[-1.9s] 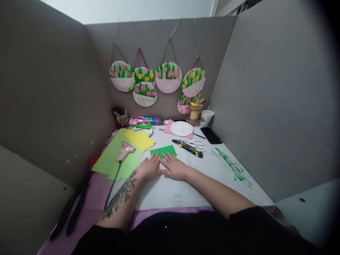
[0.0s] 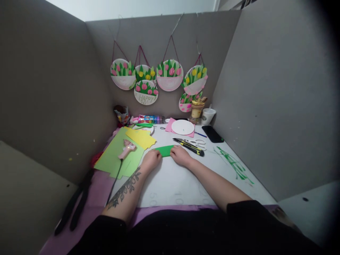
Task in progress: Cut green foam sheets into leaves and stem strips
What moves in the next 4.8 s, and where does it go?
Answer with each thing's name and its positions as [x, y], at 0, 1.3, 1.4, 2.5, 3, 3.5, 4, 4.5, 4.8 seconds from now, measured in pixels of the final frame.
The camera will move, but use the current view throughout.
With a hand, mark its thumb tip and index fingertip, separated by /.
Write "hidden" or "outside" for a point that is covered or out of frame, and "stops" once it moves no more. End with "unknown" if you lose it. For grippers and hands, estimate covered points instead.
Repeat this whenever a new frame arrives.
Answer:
left hand: [160, 155]/[160, 158] [156, 153]/[154, 155] [159, 156]/[157, 156] [156, 154]/[155, 156] [153, 155]/[155, 153] [161, 158]/[163, 156] [160, 158]/[161, 157] [157, 154]/[159, 149] [180, 170]/[177, 155]
right hand: [171, 153]/[171, 155] [174, 150]/[176, 152] [173, 152]/[175, 153] [170, 152]/[172, 153] [177, 150]/[176, 150] [179, 147]/[175, 146] [169, 165]/[171, 153] [173, 163]/[175, 153] [179, 164]/[174, 154]

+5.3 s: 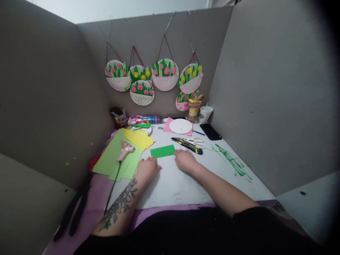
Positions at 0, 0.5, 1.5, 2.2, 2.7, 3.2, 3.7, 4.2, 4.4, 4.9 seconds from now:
left hand: [159, 166]/[156, 163] [155, 163]/[156, 162] [173, 166]/[171, 154] [154, 164]/[155, 161] [153, 165]/[155, 162] [151, 165]/[155, 162] [176, 168]/[176, 155] [161, 166]/[157, 162] [159, 166]/[156, 163] [155, 165]/[156, 162]
right hand: [176, 158]/[174, 154] [163, 165]/[156, 157] [178, 161]/[173, 152] [163, 163]/[157, 154] [160, 170]/[160, 157] [173, 163]/[174, 154] [176, 161]/[174, 156] [177, 160]/[175, 156] [174, 159]/[173, 156] [157, 166]/[152, 156]

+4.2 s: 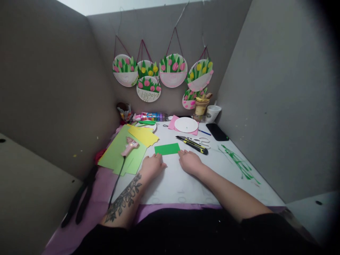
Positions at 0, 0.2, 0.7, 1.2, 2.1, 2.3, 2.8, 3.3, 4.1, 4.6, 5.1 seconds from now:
dark green rectangular sheet: [167, 149] [167, 149] [167, 149] [168, 149] [167, 149] [167, 149] [166, 150] [166, 149] [165, 148] [172, 141] [168, 140]
left hand: [165, 164]/[161, 159] [163, 163]/[160, 160] [159, 162]/[160, 159] [163, 163]/[160, 160] [157, 156]/[160, 156] [157, 156]/[160, 156] [157, 154]/[159, 156] [158, 154]/[159, 156] [157, 149]/[157, 150] [166, 153]/[164, 147] [160, 149]/[158, 148]
right hand: [182, 159]/[179, 154] [178, 157]/[178, 155] [161, 163]/[157, 153] [172, 162]/[172, 151] [179, 152]/[179, 154] [179, 154]/[178, 155] [176, 153]/[176, 154] [170, 153]/[169, 154] [172, 146]/[170, 143] [173, 143]/[174, 143] unknown

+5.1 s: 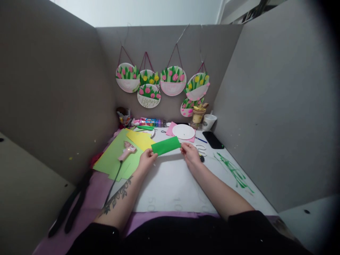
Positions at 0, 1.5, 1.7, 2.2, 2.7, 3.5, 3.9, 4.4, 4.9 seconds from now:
dark green rectangular sheet: [166, 146] [164, 153] [164, 153] [164, 154] [164, 153] [164, 153] [165, 153] [164, 154] [165, 142]
left hand: [158, 155]/[155, 153] [159, 167]/[158, 166] [160, 167]/[158, 166] [169, 169]/[170, 160] [159, 167]/[159, 164] [159, 167]/[159, 165] [159, 167]/[158, 166] [158, 166]/[157, 165] [156, 155]/[151, 148]

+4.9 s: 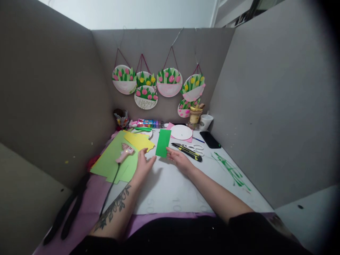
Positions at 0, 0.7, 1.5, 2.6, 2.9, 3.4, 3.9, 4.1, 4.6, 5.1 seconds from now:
dark green rectangular sheet: [163, 143] [161, 148] [163, 154] [162, 154] stops
left hand: [155, 156]/[150, 149] [159, 158]/[152, 151] [161, 167]/[166, 161] [158, 158]/[161, 156] [159, 155]/[162, 155] [161, 157]/[166, 156] [165, 158]/[169, 156] [166, 158]/[168, 157] [167, 158]/[167, 156] [167, 158]/[165, 156]
right hand: [170, 153]/[164, 149] [177, 148]/[172, 145] [172, 163]/[166, 156] [185, 152]/[186, 148] [184, 154]/[185, 149] [190, 156]/[185, 151] [190, 156]/[184, 152] stops

